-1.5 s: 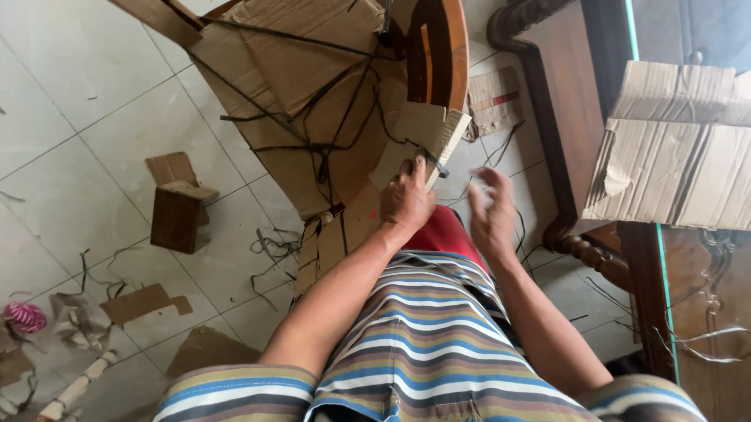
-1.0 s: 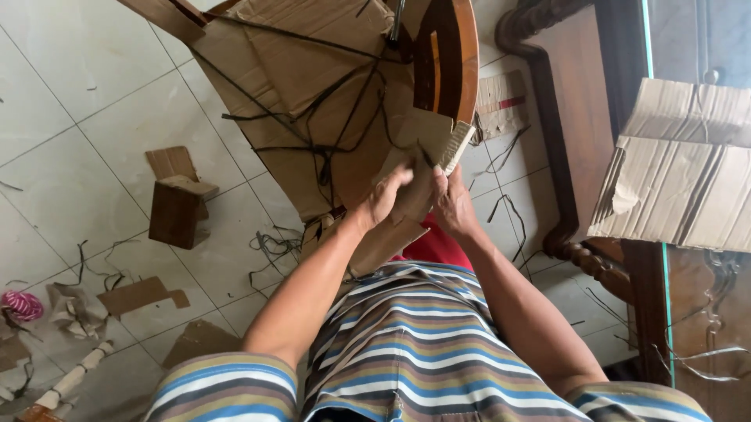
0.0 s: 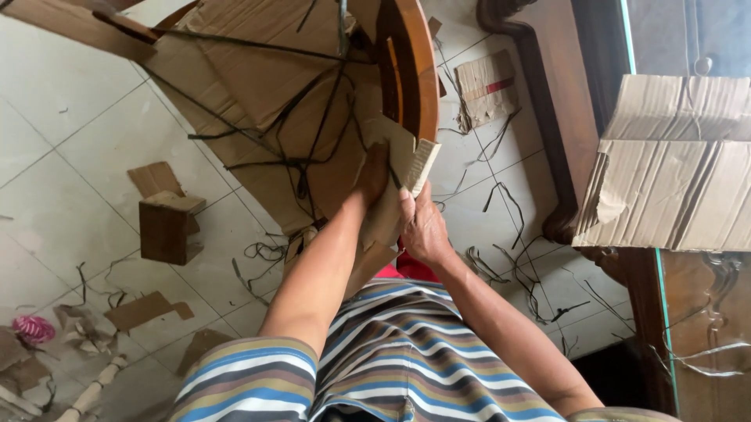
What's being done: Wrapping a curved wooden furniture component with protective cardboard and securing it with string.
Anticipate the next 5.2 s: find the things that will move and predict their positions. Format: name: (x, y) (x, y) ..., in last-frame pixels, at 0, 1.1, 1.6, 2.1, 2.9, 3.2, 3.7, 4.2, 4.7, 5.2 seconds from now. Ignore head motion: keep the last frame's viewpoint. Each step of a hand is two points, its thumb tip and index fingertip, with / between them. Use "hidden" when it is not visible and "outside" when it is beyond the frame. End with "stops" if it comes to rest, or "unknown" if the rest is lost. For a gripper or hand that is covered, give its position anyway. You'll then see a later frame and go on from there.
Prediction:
dark grey plastic string: (398, 181) (372, 227) (352, 224) (358, 219) (410, 211) (425, 223) (428, 219) (441, 217) (443, 208) (434, 193)
left hand: (385, 140)/(378, 142) (367, 137)/(381, 144) (371, 136)/(378, 150) (356, 153)/(353, 171) (422, 142)/(398, 166) (424, 218)/(430, 188) (415, 216)/(416, 215) (426, 201)/(423, 204) (436, 211)/(428, 213) (435, 194)/(426, 207)
right hand: (404, 189)/(409, 180) (431, 189)/(412, 197) (400, 177)/(397, 179) (426, 160)/(406, 168) (439, 203)/(436, 214) (436, 217)/(435, 230) (441, 218)/(438, 224) (451, 231)/(447, 237) (467, 206)/(460, 210) (438, 217)/(441, 186)

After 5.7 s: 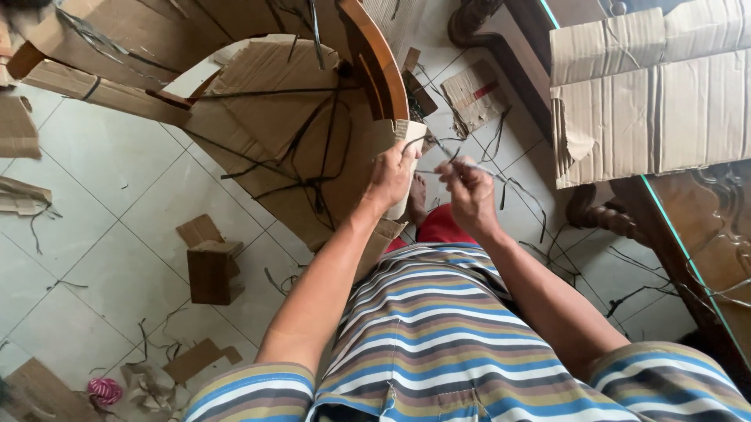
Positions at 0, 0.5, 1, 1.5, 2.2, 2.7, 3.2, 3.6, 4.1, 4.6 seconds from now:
dark grey plastic string: (432, 143) (414, 152) (418, 170) (414, 163) (404, 174) (406, 188) (412, 177) (410, 177) (400, 182) (396, 176)
left hand: (409, 146)/(417, 156) (426, 173)/(416, 181) (400, 143)/(406, 166) (412, 144)/(409, 169) (410, 147)/(397, 147) (405, 195)/(414, 180) (411, 180)/(411, 183) (405, 162)/(403, 175) (415, 194)/(402, 204) (354, 169)/(356, 191)
right hand: (444, 167)/(438, 175) (416, 150)/(415, 152) (435, 174)/(437, 172) (413, 176)/(413, 143) (411, 192)/(413, 191) (407, 182)/(406, 198) (416, 178)/(417, 187) (420, 186)/(414, 185) (409, 184)/(408, 193) (428, 179)/(433, 184)

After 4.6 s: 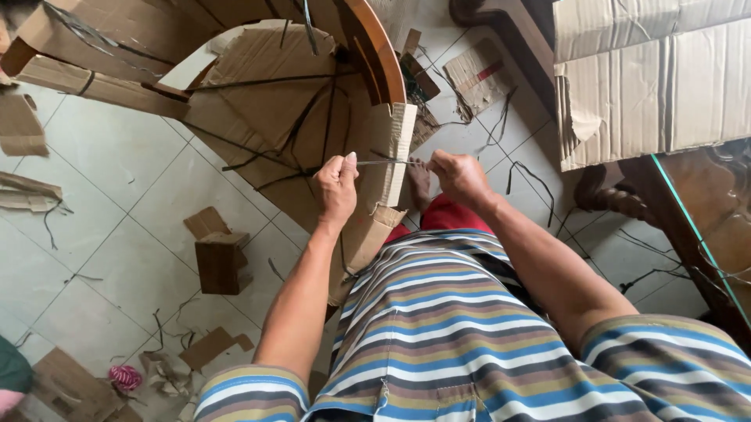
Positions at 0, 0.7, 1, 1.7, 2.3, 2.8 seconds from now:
dark grey plastic string: (399, 161) (403, 163) (405, 163) (420, 160) (398, 153) (396, 140)
left hand: (355, 155)/(358, 177) (349, 127)/(362, 150) (340, 127)/(357, 142) (392, 145)/(400, 159) (404, 152)/(393, 168) (400, 147)/(402, 164)
right hand: (432, 163)/(437, 168) (444, 127)/(441, 145) (447, 130)/(443, 146) (460, 134)/(456, 151) (369, 103)/(376, 95) (408, 147)/(402, 135)

